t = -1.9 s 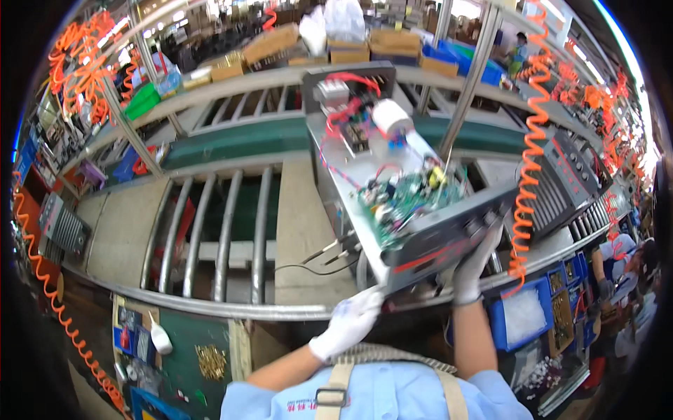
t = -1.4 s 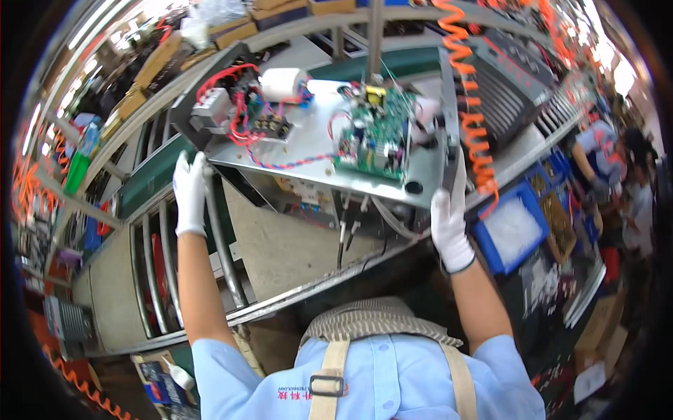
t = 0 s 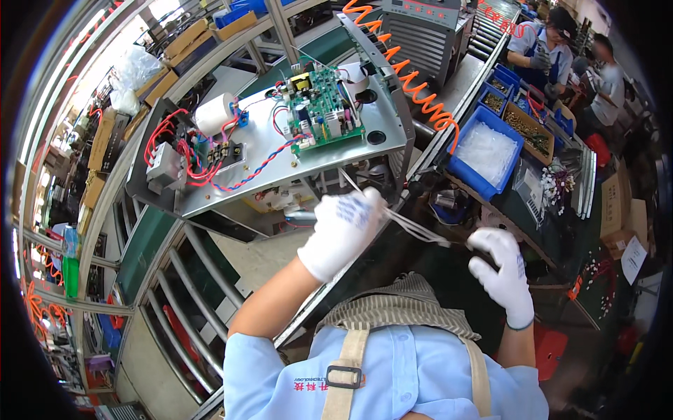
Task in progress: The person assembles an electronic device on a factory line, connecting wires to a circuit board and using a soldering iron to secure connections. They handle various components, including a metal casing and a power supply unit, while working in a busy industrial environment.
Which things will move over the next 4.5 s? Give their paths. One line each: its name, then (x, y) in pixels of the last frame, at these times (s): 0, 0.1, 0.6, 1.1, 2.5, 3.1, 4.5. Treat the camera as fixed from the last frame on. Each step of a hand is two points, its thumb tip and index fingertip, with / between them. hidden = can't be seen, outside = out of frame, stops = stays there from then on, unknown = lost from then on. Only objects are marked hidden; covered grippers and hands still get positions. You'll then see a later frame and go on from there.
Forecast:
white wire bundle: (394, 215) (384, 213) (423, 222) (418, 242) (357, 196) (336, 220) (287, 121)
left hand: (380, 212)/(366, 209) (403, 240)/(391, 234) (422, 235)/(412, 231) (434, 261)/(429, 244) (355, 157)/(360, 129) (371, 148)/(363, 132) (192, 116)/(181, 94)
right hand: (470, 265)/(474, 243) (439, 312)/(433, 281) (508, 210)/(496, 206) (511, 198)/(494, 206) (367, 164)/(368, 153) (364, 153)/(354, 139) (389, 232)/(382, 215)

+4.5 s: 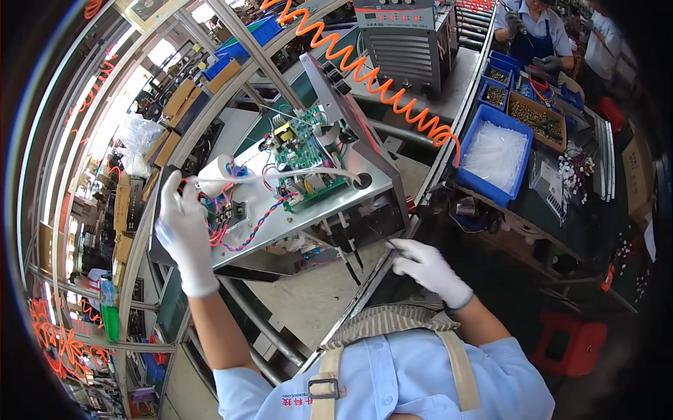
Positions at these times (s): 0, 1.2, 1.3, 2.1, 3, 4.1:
white wire bundle: (279, 175) (305, 146) (305, 146) (311, 146) (309, 178) (377, 208)
black wire with white connector: (391, 244) (376, 253) (375, 255) (376, 256) hidden hidden
left hand: (189, 192)/(175, 173) (341, 199)/(348, 170) (341, 199)/(348, 171) (337, 172)/(327, 165) (284, 202)/(275, 158) (348, 174)/(345, 169)
right hand: (398, 263)/(390, 246) (367, 202)/(361, 205) (367, 202)/(360, 204) (378, 213)/(373, 207) (306, 193)/(285, 177) (388, 187)/(386, 185)

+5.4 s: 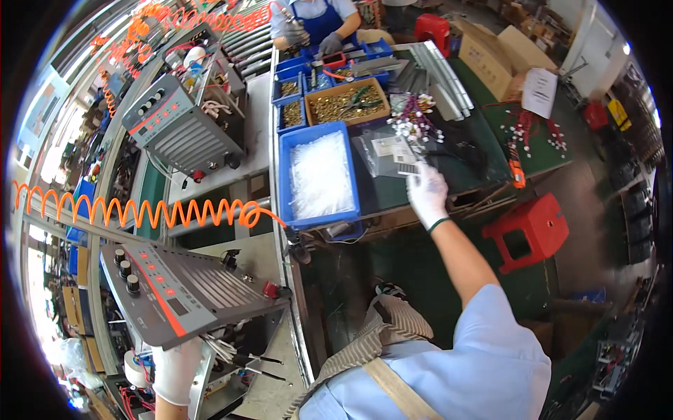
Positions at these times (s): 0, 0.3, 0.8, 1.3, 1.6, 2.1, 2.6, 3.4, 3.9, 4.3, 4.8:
gray open welding machine chassis: (189, 320) (189, 320) (189, 320) (189, 320) (189, 320) (189, 320) (189, 320) (187, 343) (192, 362) (186, 378) (171, 379)
white wire bundle: (219, 349) (219, 332) (222, 299) (226, 307) outside stops
black wire with white connector: hidden hidden hidden hidden hidden (191, 365) (191, 365) hidden hidden (196, 410) (187, 402)
thin metal hand tool: hidden hidden (266, 369) (214, 354) (205, 355) hidden hidden (271, 386) hidden hidden hidden
left hand: (190, 329)/(187, 312) (189, 321)/(188, 305) (198, 319)/(188, 313) (203, 316)/(188, 308) (176, 358)/(167, 347) (189, 403)/(183, 394) (193, 382)/(171, 366) (200, 395)/(188, 388) (202, 405)/(187, 394) outside outside
right hand: (408, 180)/(416, 166) (416, 165)/(418, 167) (324, 363)/(294, 352) (260, 366)/(228, 350) (242, 370)/(214, 352) (218, 382)/(202, 366) (231, 392)/(206, 373) (286, 388)/(266, 376) (371, 168)/(374, 148) (197, 378)/(154, 323) (248, 377)/(226, 373)

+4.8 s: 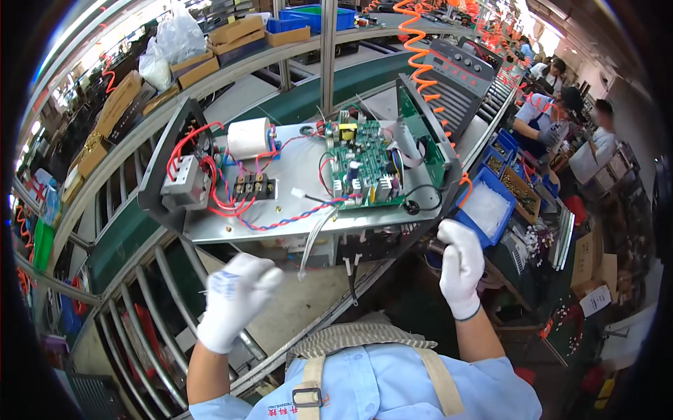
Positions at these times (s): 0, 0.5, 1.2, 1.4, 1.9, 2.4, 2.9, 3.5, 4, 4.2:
white wire bundle: (313, 239) (313, 239) (313, 239) (313, 239) (313, 239) (313, 239) (313, 239) (339, 218) (330, 227) (337, 211)
black wire with white connector: (313, 198) (303, 187) (363, 165) (364, 172) (332, 166) (325, 162) (318, 158) stops
left hand: (267, 269)/(264, 263) (282, 192)/(278, 192) (357, 181)/(360, 168) (359, 181)/(364, 174) (323, 162)/(319, 164) (326, 166)/(329, 161) (283, 244)/(274, 239) (352, 258)/(366, 230) (354, 266)/(360, 251) (347, 233)/(350, 223)
right hand: (448, 241)/(448, 222) (410, 239)/(419, 201) (367, 193)/(369, 162) (372, 189)/(372, 168) (455, 155)/(452, 127) (450, 155)/(442, 134) (438, 235)/(434, 210) (381, 242)/(367, 233) (364, 255)/(352, 272) (378, 247)/(364, 246)

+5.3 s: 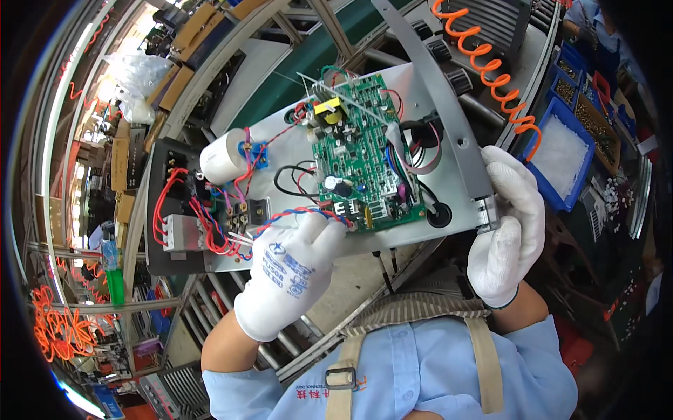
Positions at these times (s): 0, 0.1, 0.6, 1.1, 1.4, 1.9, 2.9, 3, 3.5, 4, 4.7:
white wire bundle: (242, 240) (241, 246) (304, 246) (304, 246) (304, 246) (304, 246) (326, 233) (326, 234) (331, 225) (330, 229) (322, 226)
white zip tie: hidden hidden hidden hidden (385, 268) (342, 263) (339, 241) (339, 243) hidden hidden hidden
left hand: (316, 247)/(332, 235) (319, 248)/(335, 237) (236, 307)/(257, 268) (363, 292)/(382, 290) (337, 299)/(346, 284) (231, 270)/(227, 252) (308, 256)/(309, 239) (310, 268)/(311, 256) (327, 262)/(330, 247) (331, 260)/(333, 246) (325, 253)/(324, 237)
right hand: (505, 228)/(492, 165) (502, 225)/(488, 165) (353, 348)/(346, 290) (385, 292)/(375, 256) (410, 274)/(401, 269) (374, 279)/(373, 230) (351, 232)/(350, 225) (350, 233)/(350, 228) (356, 253)/(361, 248) (345, 258)/(345, 251) (338, 256)/(336, 241)

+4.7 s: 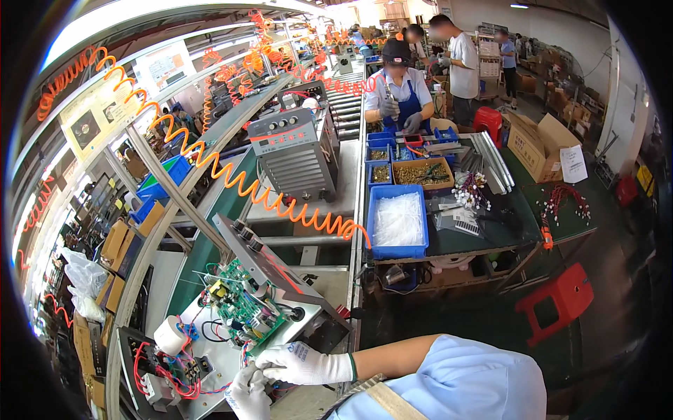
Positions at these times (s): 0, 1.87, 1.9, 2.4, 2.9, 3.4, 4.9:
white zip tie: hidden (259, 364) (259, 364) (269, 376) (264, 367) (277, 368) (277, 368)
white zip tie: hidden hidden hidden hidden hidden (347, 370) (435, 282)
left hand: (257, 371)/(254, 364) (259, 372)/(252, 366) (260, 372)/(253, 366) (256, 356)/(245, 351) (253, 357)/(236, 348) (307, 400)/(293, 391) (410, 220)/(379, 218)
right hand: (267, 371)/(262, 364) (280, 362)/(277, 360) (279, 363)/(276, 360) (298, 388)/(289, 391) (284, 372)/(280, 367) (361, 344)/(362, 350) (453, 281)/(448, 284)

